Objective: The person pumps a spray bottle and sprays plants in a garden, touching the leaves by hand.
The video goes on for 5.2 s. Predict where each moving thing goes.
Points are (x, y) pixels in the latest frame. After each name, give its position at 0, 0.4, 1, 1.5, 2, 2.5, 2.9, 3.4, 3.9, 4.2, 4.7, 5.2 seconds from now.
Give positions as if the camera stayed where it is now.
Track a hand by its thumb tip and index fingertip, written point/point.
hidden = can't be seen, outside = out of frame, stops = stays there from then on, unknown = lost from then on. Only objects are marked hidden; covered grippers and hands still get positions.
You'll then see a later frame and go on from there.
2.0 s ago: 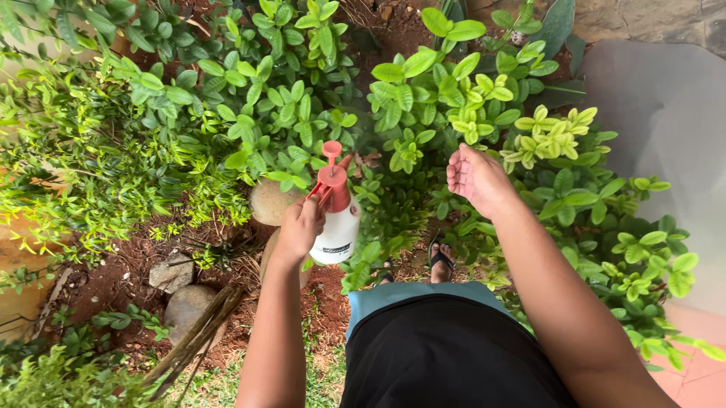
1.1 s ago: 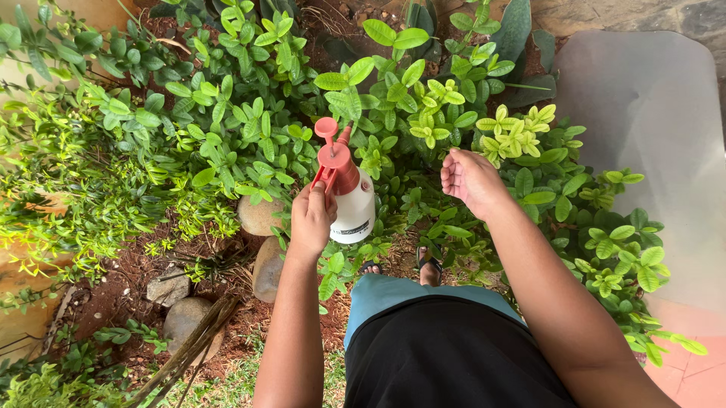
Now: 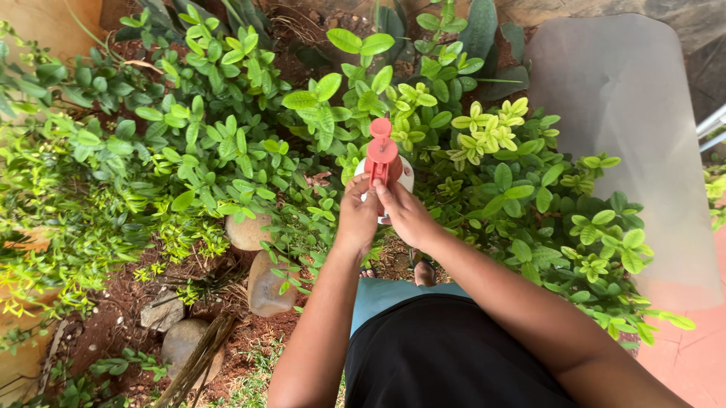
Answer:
white pump spray bottle with red top: (385, 172) (410, 180) (460, 194) (515, 165) (509, 189) (528, 208) (516, 203) (445, 199) (331, 221) (279, 258) (226, 295) (203, 303)
left hand: (379, 183)/(388, 180) (407, 195)/(414, 188) (459, 210)/(464, 188) (371, 220)/(373, 209) (379, 220)/(381, 210) (373, 222)/(376, 213) (376, 221)/(379, 213) (430, 223)/(440, 216) (315, 240)/(327, 224) (269, 283)/(283, 266) (226, 314)/(247, 307) (190, 306)/(207, 313)
right hand: (382, 186)/(373, 182) (410, 189)/(397, 197) (476, 190)/(462, 209) (545, 138)/(525, 156) (536, 155)/(530, 178) (545, 178)/(538, 198) (537, 190)/(527, 210) (447, 204)/(450, 224) (323, 245)/(315, 240) (275, 284)/(270, 281) (229, 322)/(248, 321) (252, 288)/(258, 291)

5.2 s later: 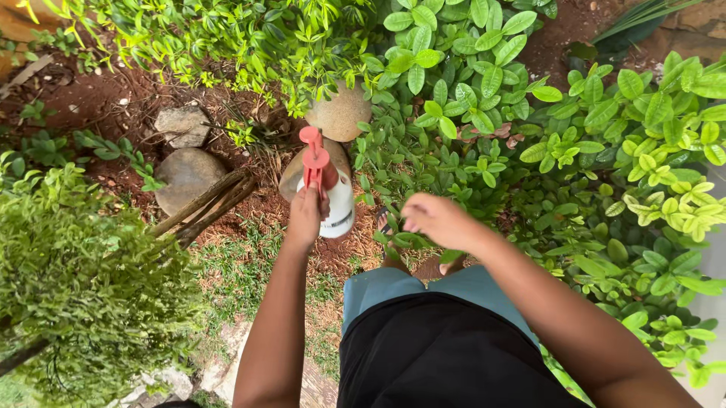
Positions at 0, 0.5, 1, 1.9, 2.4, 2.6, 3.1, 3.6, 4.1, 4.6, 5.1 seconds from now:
white pump spray bottle with red top: (326, 187) (322, 153) (391, 183) (428, 192) (414, 184) (424, 180) (431, 186) (425, 193) (426, 205) (419, 211) (414, 200)
left hand: (312, 182)/(323, 199) (300, 153)/(312, 169) (363, 166)/(369, 190) (413, 175)/(422, 203) (430, 189)/(426, 200) (442, 193)/(437, 204) (455, 208)/(448, 217) (470, 206)/(460, 219) (485, 211)/(469, 223) (450, 210)/(446, 218) (431, 222)/(432, 230)
right hand: (406, 212)/(404, 217) (434, 208)/(428, 212) (361, 119)/(391, 110) (432, 112)/(445, 124) (459, 122)/(454, 115) (549, 71)/(530, 64) (566, 106)/(546, 120) (510, 125)/(499, 127) (512, 145)/(494, 138) (480, 145)/(472, 141) (470, 138)/(469, 140)

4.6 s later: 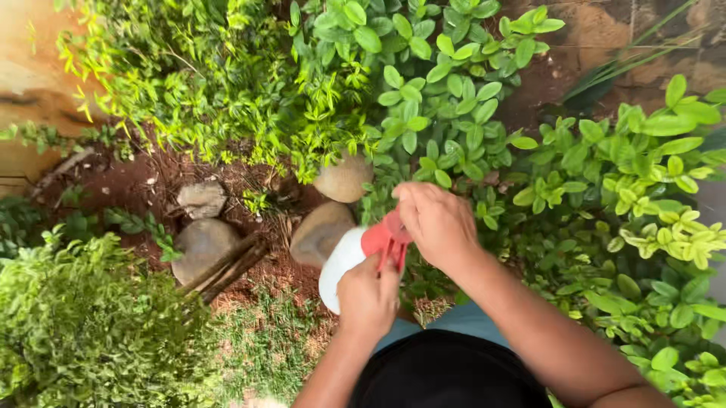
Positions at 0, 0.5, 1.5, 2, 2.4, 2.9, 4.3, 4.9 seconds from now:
white pump spray bottle with red top: (362, 252) (353, 240) (369, 272) (336, 177) (339, 139) (313, 117) (273, 187) (270, 193)
left hand: (392, 250)/(392, 259) (375, 261)/(380, 271) (360, 258)/(367, 268) (303, 157)/(311, 173) (302, 110)/(314, 128) (278, 85)/(289, 107) (238, 161)/(249, 175) (234, 171)/(245, 182)
right hand: (405, 190)/(400, 187) (387, 183)/(388, 185) (373, 219)/(375, 196) (489, 231)/(483, 217) (496, 264)/(491, 248) (510, 270)/(505, 254) (472, 257)/(463, 244) (426, 220)/(419, 200)

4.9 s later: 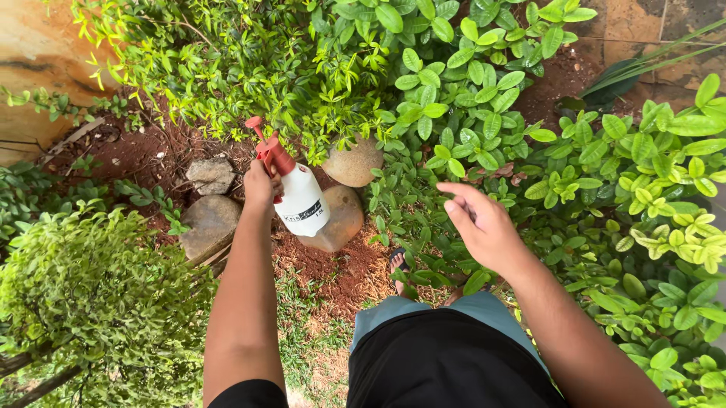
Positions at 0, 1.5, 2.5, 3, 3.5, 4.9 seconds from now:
white pump spray bottle with red top: (293, 184) (361, 218) (435, 254) (422, 245) (390, 278) (382, 274)
left hand: (259, 161)/(269, 172) (360, 204)/(371, 208) (444, 252)/(436, 270) (420, 226)/(426, 239) (389, 252)/(392, 267) (376, 259)/(382, 279)
right hand: (447, 208)/(441, 188) (498, 240)/(495, 224) (529, 266)/(523, 253) (543, 275)/(536, 263) (542, 278)/(534, 265) (532, 276)/(517, 269)

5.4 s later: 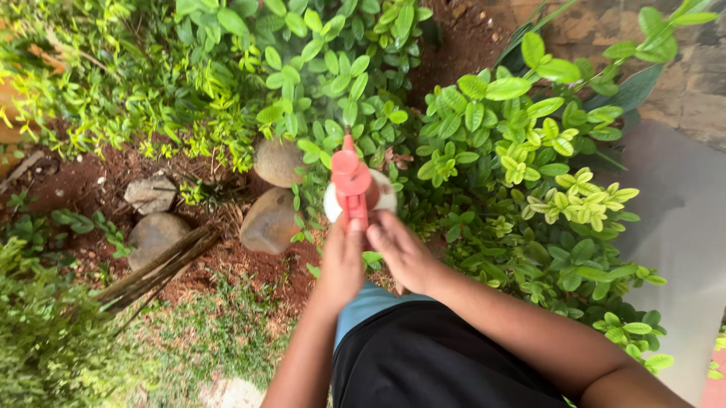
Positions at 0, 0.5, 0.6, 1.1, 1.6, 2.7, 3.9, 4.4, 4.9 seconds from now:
white pump spray bottle with red top: (357, 193) (433, 177) (442, 180) (502, 221) (522, 224) (486, 248) (401, 176) (317, 209) (204, 314)
left hand: (359, 220)/(370, 203) (450, 202)/(454, 191) (457, 206)/(458, 200) (404, 220)/(407, 213) (395, 235)/(393, 225) (396, 239)/(392, 234) (361, 259)/(354, 275) (301, 261)/(304, 276) (197, 355)/(220, 349)
right hand: (370, 232)/(357, 225) (451, 194)/(431, 199) (456, 197)/(437, 210) (523, 226)/(502, 244) (546, 226)/(529, 236) (485, 248)/(492, 267) (418, 172)/(416, 195) (328, 214)/(341, 233) (221, 321)/(243, 328)

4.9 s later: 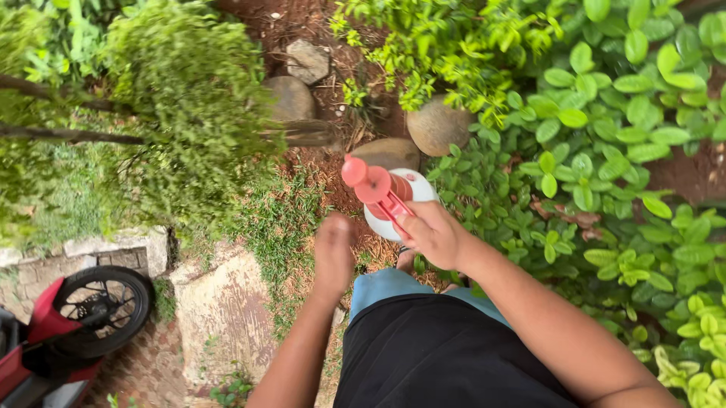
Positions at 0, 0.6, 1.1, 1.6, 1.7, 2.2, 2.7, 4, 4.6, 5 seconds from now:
white pump spray bottle with red top: (392, 198) (352, 176) (357, 197) (359, 194) (360, 194) (372, 193) (429, 168) (593, 257) (620, 323) (639, 335)
left hand: (342, 219)/(353, 229) (312, 208)/(323, 216) (336, 211)/(346, 214) (335, 210)/(345, 212) (334, 210)/(346, 211) (346, 206)/(357, 213) (371, 209)/(372, 210) (479, 135)/(453, 160) (670, 281)/(662, 261) (693, 248)/(674, 234)
right hand: (402, 216)/(407, 236) (365, 182)/(373, 205) (368, 213)/(377, 230) (369, 215)/(376, 229) (369, 214)/(377, 229) (379, 207)/(385, 225) (451, 166)/(448, 189) (622, 287)/(591, 293) (573, 318)/(557, 334) (581, 311)/(562, 315)

